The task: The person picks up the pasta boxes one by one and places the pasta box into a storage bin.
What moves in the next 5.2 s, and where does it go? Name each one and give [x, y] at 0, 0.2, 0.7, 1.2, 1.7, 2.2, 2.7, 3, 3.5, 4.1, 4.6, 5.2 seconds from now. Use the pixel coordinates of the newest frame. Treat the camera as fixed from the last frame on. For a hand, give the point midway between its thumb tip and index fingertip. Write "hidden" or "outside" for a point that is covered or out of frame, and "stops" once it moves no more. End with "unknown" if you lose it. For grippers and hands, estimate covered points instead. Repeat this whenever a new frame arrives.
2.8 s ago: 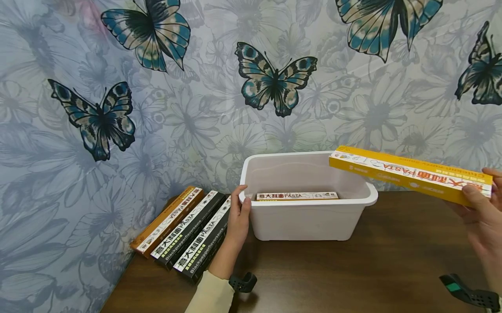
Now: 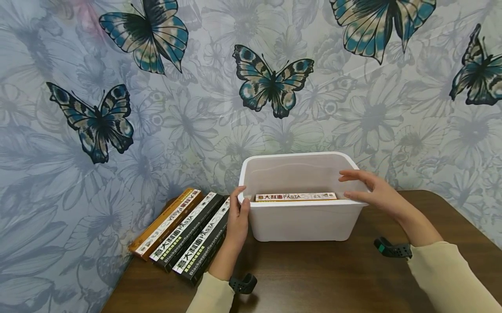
black pasta box: [205, 239] [205, 239] [205, 239] [205, 239] [205, 239] [205, 239] [205, 239] [205, 239] [218, 231] [215, 230] [213, 227] [211, 221]
left hand: [246, 194] [247, 194] [246, 194] [247, 194] [246, 194] [238, 202] [218, 224] [208, 236] [199, 252] [195, 253] [187, 241] [178, 224]
right hand: [343, 184] [345, 183] [353, 183] [359, 185] [361, 188] stops

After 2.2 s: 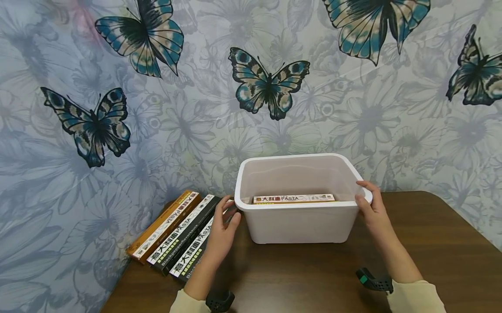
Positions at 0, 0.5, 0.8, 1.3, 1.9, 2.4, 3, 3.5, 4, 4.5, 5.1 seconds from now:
black pasta box: [199, 243] [199, 243] [199, 243] [209, 236] [206, 235] [204, 231] [200, 225] [200, 224] [192, 204] [189, 185] [215, 175]
left hand: [234, 205] [214, 226] [205, 239] [196, 255] [192, 256] [184, 244] [175, 226] [173, 220] [162, 207] [156, 192] [178, 180]

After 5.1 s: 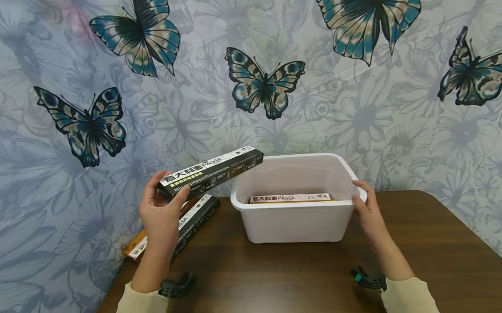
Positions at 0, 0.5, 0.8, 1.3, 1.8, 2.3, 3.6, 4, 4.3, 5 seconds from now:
black pasta box: [212, 173] [245, 177] [258, 184] [261, 187] [266, 187] [279, 186] [290, 194] stops
left hand: [175, 179] [211, 178] [225, 179] [236, 178] [241, 177] [251, 175] [248, 170] [243, 174] [240, 181] [233, 189]

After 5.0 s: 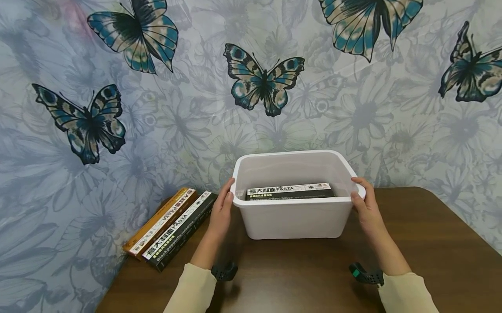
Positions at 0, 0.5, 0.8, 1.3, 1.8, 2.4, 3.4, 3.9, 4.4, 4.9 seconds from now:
left hand: [232, 186] [224, 199] [210, 206] [188, 215] [171, 226] [162, 234] [164, 246] [160, 243] [155, 240] [154, 237]

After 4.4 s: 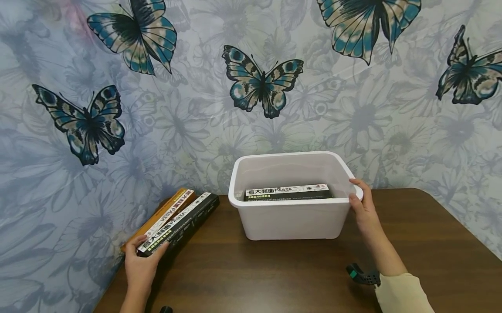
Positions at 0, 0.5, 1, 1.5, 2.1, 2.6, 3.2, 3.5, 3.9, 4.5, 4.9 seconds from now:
black pasta box: [179, 225] [180, 225] [182, 224] [176, 212] [182, 193] [199, 184] [223, 185] [236, 187] [250, 187] [261, 188] [271, 191]
left hand: [154, 240] [153, 237] [149, 235] [142, 228] [143, 212] [158, 201] [174, 192] [183, 186] [199, 180] [214, 174] [231, 174]

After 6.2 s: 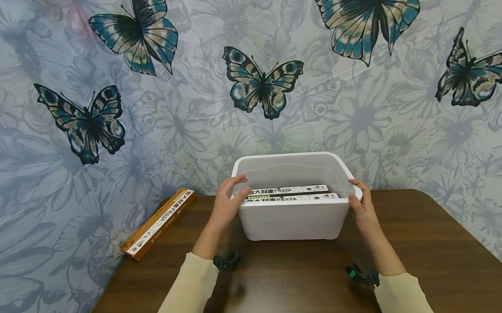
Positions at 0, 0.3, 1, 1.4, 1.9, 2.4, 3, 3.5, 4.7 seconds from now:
left hand: [248, 182] [246, 184] [238, 194] [226, 200] [201, 205] [173, 209] [151, 218] [142, 227] [143, 234]

